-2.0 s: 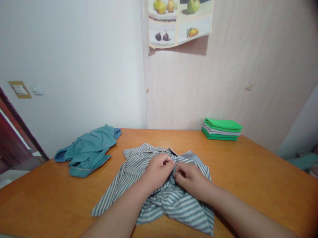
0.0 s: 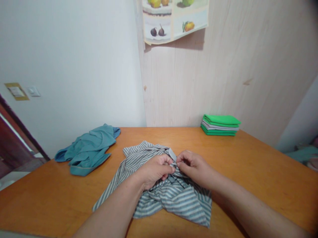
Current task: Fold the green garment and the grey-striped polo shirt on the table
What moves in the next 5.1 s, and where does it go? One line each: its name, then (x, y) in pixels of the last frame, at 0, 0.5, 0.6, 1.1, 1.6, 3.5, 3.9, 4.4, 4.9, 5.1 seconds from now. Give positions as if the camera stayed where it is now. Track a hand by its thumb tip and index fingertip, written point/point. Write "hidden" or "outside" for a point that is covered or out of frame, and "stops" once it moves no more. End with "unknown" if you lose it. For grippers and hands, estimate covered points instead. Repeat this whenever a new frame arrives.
grey-striped polo shirt: (159, 184) (160, 185) (159, 185) (159, 185) (160, 185) (162, 163) (160, 164) (174, 177) (180, 183) (180, 183)
left hand: (175, 172)/(173, 168) (174, 173)/(174, 169) (173, 172)/(173, 169) (173, 167)/(174, 165) (175, 166)/(175, 165) (124, 138)/(116, 136) (151, 147)/(152, 147) (157, 156)/(151, 163) (153, 156)/(150, 148) (150, 158)/(149, 157)
right hand: (180, 165)/(179, 167) (180, 169)/(180, 169) (179, 169)/(180, 169) (179, 167)/(179, 169) (179, 163)/(180, 165) (198, 144)/(197, 149) (186, 170)/(186, 172) (220, 143)/(209, 154) (201, 145)/(202, 146) (198, 155)/(202, 152)

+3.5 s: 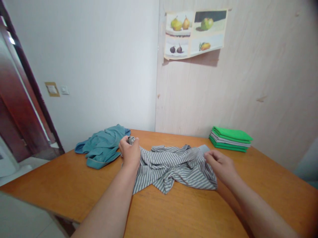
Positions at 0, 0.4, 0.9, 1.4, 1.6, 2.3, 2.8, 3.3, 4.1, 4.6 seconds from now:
grey-striped polo shirt: (169, 168) (168, 168) (181, 183) (184, 191) (184, 192) (191, 197) (188, 200) (185, 195) (178, 195) (176, 197)
left hand: (137, 139)/(130, 137) (160, 151)/(160, 151) (165, 161)/(158, 167) (161, 160)/(158, 152) (157, 162)/(156, 160) (166, 163)/(164, 170) (168, 168)/(164, 166) (156, 151)/(158, 151) (154, 141)/(152, 143) (172, 161)/(171, 158)
right hand: (206, 155)/(205, 159) (192, 178)/(192, 180) (229, 156)/(217, 165) (209, 156)/(210, 157) (205, 166)/(209, 163) (217, 152)/(216, 154) (208, 162)/(220, 172) (212, 155)/(215, 154) (204, 168)/(208, 175) (199, 177)/(202, 178)

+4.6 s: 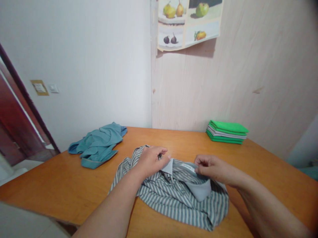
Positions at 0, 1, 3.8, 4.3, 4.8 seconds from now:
grey-striped polo shirt: (174, 192) (174, 189) (155, 172) (163, 174) (180, 173)
left hand: (169, 157)/(169, 154) (165, 154)/(164, 155) (133, 152)/(132, 151) (127, 153)/(126, 156) unknown
right hand: (196, 171)/(199, 172) (202, 158)/(202, 158) (200, 155)/(198, 153) (207, 154)/(208, 157) (228, 142)/(227, 144)

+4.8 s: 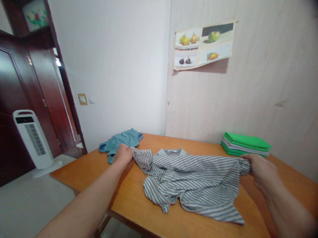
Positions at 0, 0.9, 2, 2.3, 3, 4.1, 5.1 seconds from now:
grey-striped polo shirt: (191, 181) (191, 195) (188, 181) (189, 182) (189, 182) (190, 185) (185, 212)
right hand: (243, 155)/(242, 157) (211, 172)/(215, 177) (222, 155)/(221, 148) (219, 156)/(220, 147) (230, 166)/(230, 169) (201, 180)/(209, 187) outside/(234, 236)

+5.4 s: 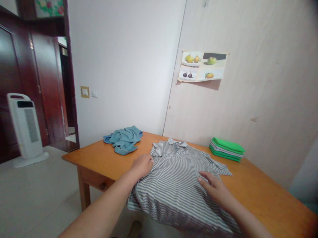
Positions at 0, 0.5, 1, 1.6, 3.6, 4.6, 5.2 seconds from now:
grey-striped polo shirt: (181, 183) (177, 185) (174, 188) (180, 187) (176, 183) stops
left hand: (152, 162)/(152, 163) (145, 162)/(147, 162) (130, 159)/(130, 159) (159, 178)/(157, 168) (172, 161)/(172, 162) stops
right hand: (199, 179)/(198, 174) (194, 190)/(194, 180) (201, 212)/(197, 196) (211, 205)/(213, 193) (183, 158)/(181, 151) (183, 151)/(186, 148) (180, 158)/(181, 156)

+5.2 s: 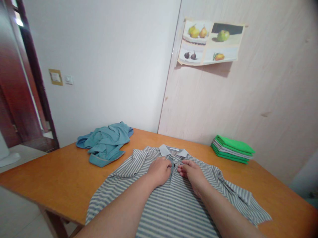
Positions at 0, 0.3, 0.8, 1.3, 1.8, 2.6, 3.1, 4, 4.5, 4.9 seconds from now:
grey-striped polo shirt: (174, 201) (174, 201) (175, 202) (175, 203) (176, 203) (164, 200) (161, 200) (166, 205) (170, 210) (170, 210)
left hand: (169, 168)/(171, 170) (167, 168)/(171, 170) (173, 172)/(172, 172) (168, 170)/(169, 169) (168, 169)/(168, 166) (140, 160)/(137, 160) (114, 146)/(117, 147) (148, 153)/(146, 149) (158, 166)/(153, 159) (158, 172)/(151, 163)
right hand: (181, 166)/(182, 162) (180, 168)/(180, 162) (181, 170)/(180, 163) (186, 166)/(183, 163) (183, 169)/(179, 169) (182, 168)/(180, 172) (182, 168)/(180, 172) (182, 168)/(180, 171) (185, 167)/(181, 168) (188, 175)/(184, 175)

